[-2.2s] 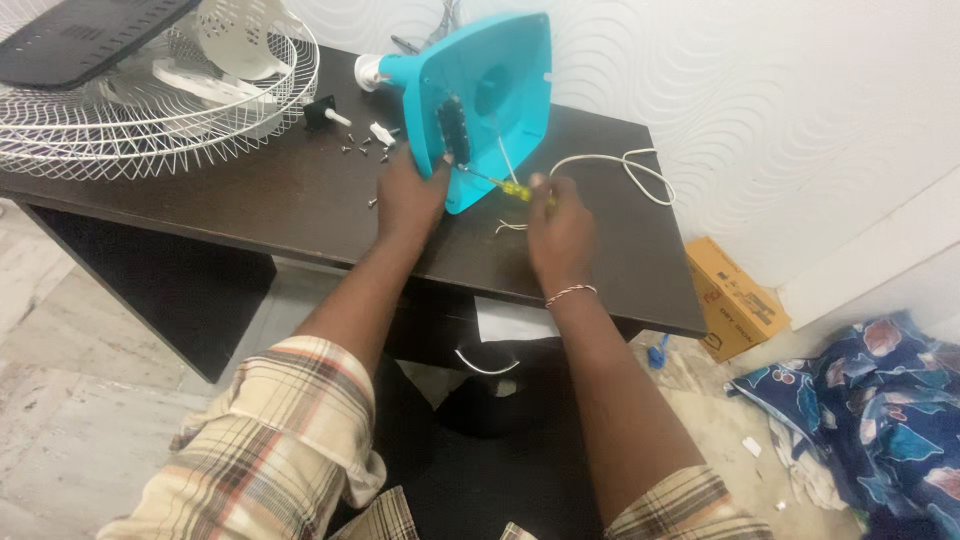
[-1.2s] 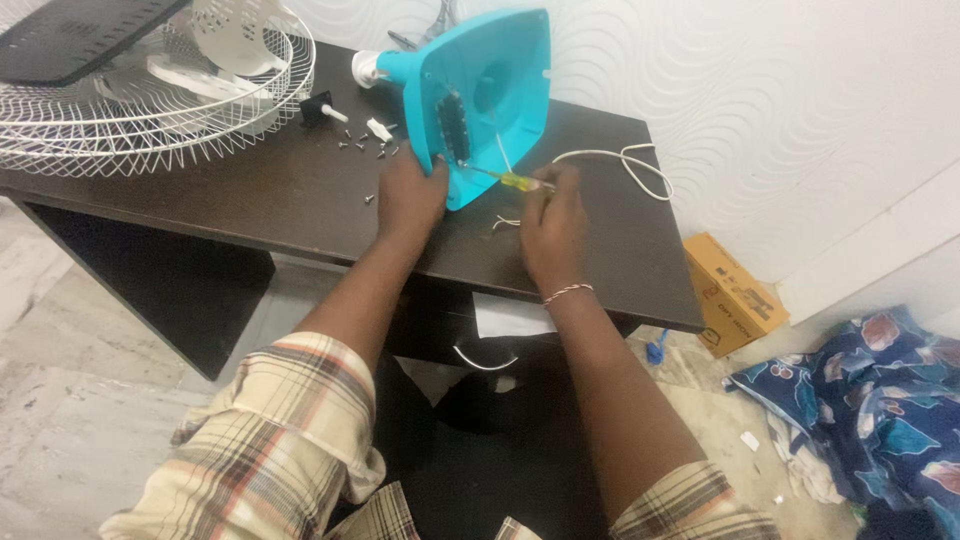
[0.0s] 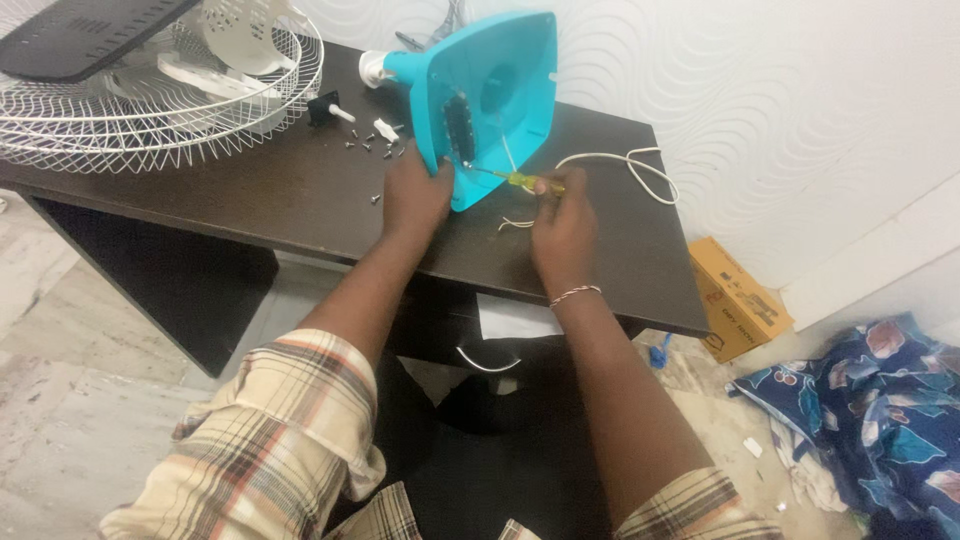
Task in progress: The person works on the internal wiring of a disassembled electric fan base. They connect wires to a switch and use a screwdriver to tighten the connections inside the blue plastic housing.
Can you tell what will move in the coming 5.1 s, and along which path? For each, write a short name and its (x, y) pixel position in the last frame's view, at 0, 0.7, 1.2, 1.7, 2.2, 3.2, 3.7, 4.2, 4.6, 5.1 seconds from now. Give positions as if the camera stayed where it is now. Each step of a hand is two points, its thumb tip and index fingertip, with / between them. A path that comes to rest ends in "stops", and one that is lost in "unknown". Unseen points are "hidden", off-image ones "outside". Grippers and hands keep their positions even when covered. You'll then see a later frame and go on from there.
left hand: (445, 158)/(432, 152) (452, 160)/(437, 151) (448, 159)/(436, 150) (448, 163)/(432, 151) (445, 161)/(431, 155) (446, 162)/(431, 154) (445, 159)/(432, 153) (446, 161)/(434, 150) (448, 164)/(414, 123) (457, 183)/(404, 112)

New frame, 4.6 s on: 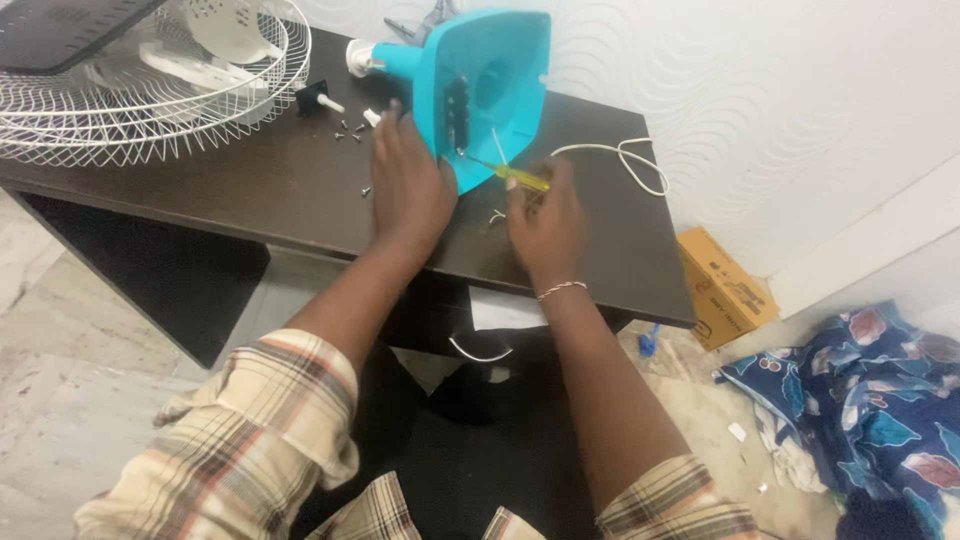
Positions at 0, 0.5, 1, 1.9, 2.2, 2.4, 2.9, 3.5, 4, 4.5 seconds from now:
yellow-handled screwdriver: (513, 175) (512, 174) (511, 175) (512, 166) (507, 169) (506, 172) (567, 187) (628, 180) (602, 192) (592, 194)
left hand: (442, 157)/(406, 115) (451, 176)/(396, 104) (450, 179)/(410, 117) (447, 181)/(401, 107) (446, 182)/(400, 108) (445, 178)/(404, 110) (457, 188)/(405, 111) (431, 187)/(406, 138) (348, 175)/(332, 159) (351, 162)/(343, 149)
right hand: (515, 179)/(540, 166) (521, 180)/(532, 174) (517, 182)/(526, 167) (522, 164)/(534, 163) (516, 164)/(534, 182) (514, 168)/(532, 181) (574, 183)/(587, 188) (646, 178)/(646, 172) (609, 197)/(626, 195) (595, 212)/(608, 196)

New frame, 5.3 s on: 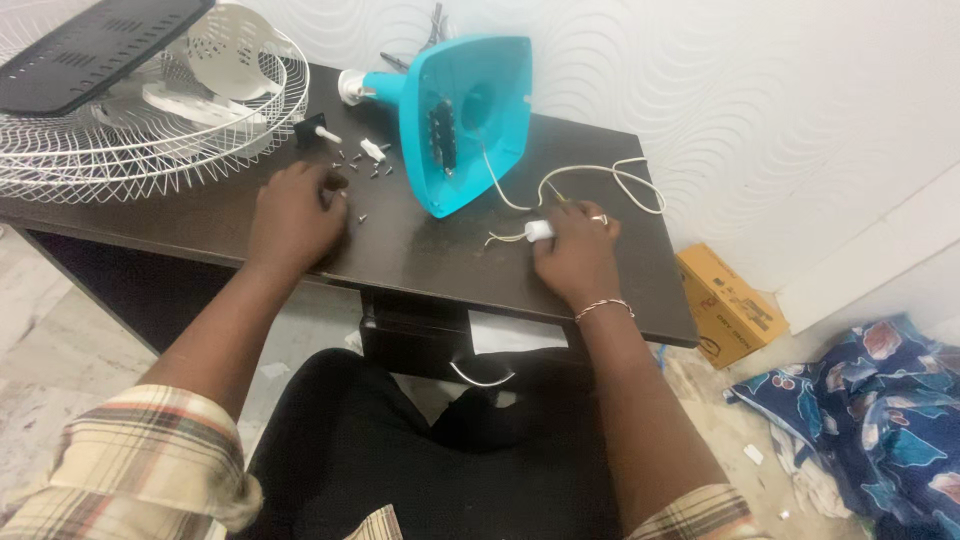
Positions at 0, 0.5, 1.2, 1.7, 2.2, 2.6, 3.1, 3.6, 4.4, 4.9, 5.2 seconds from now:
blue plastic fan base: (465, 118) (465, 118) (465, 118) (465, 118) (465, 118) (465, 118) (465, 118) (460, 112) (459, 106) (468, 91) (468, 91)
white cylindrical capacitor with wires: (540, 229) (548, 209) (524, 228) (526, 223) (526, 225) (529, 220) (577, 200) (541, 208) (490, 219) (492, 188) (489, 188)
left hand: (341, 198)/(339, 184) (416, 213)/(416, 198) (489, 187)/(478, 182) (464, 192)/(459, 188) (465, 202)/(454, 198) (471, 199)/(464, 196) (437, 152)/(430, 134) (442, 116)/(394, 54) (430, 109)/(410, 75) (497, 177)/(496, 155) (512, 177)/(499, 134)
right hand: (542, 239)/(538, 206) (541, 220)/(546, 181) (517, 241)/(513, 205) (521, 235)/(516, 201) (521, 236)/(517, 202) (522, 234)/(519, 200) (564, 195)/(567, 183) (495, 102)/(493, 89) (461, 120)/(472, 116) (543, 74)/(496, 89) (582, 73)/(505, 71)

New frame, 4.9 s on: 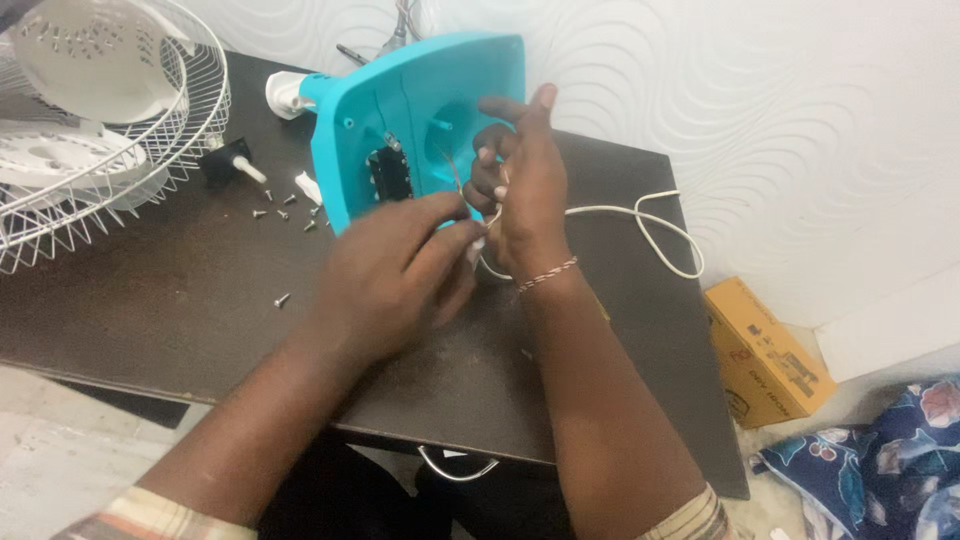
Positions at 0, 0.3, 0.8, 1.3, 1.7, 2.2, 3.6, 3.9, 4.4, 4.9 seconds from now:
white cylindrical capacitor with wires: (474, 252) (469, 259) (475, 238) (453, 227) (486, 237) hidden (446, 222) (444, 221) (439, 221) (434, 220)
left hand: (476, 255)/(474, 227) (497, 261)/(476, 202) (487, 255)/(466, 225) (472, 238)/(434, 216) (456, 244)/(443, 227) (383, 180)/(287, 115) (374, 180)/(316, 128) stops
right hand: (551, 93)/(481, 107) (612, 96)/(493, 83) (614, 95)/(523, 87) (460, 166)/(450, 156) (474, 138)/(469, 130) (419, 161)/(421, 153) (426, 143)/(414, 140) (423, 142)/(415, 139) (424, 139)/(415, 136) (421, 142)/(406, 139)

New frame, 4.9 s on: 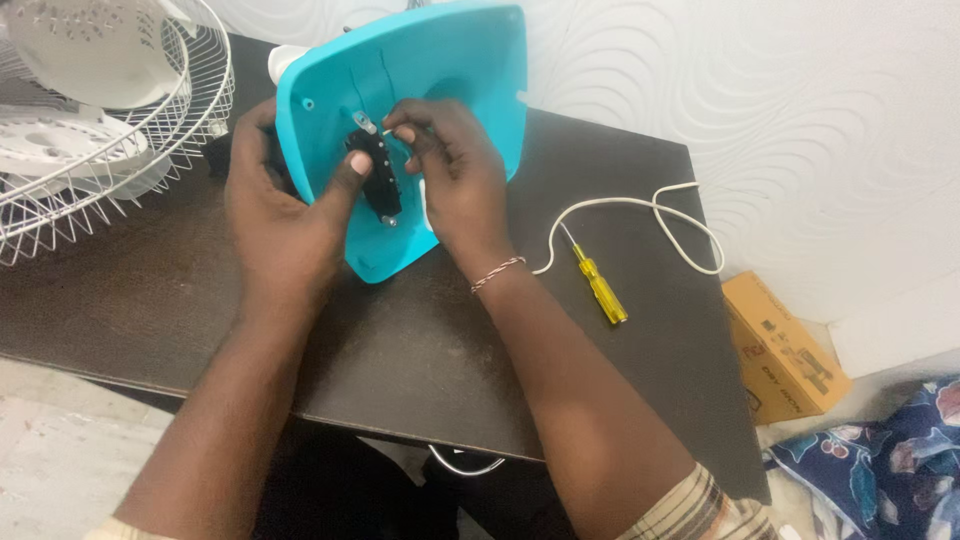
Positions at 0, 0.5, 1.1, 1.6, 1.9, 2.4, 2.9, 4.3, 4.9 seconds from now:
white cylindrical capacitor with wires: (426, 207) (424, 218) (432, 257) (424, 259) (422, 254) (417, 247) (411, 238) stops
right hand: (411, 124)/(396, 121) (407, 127)/(412, 120) (388, 166)/(402, 156) (392, 161)/(400, 163) (389, 153)/(397, 158) (387, 146)/(393, 146) (376, 162)/(375, 123) (380, 171)/(383, 130) (384, 165)/(379, 147)

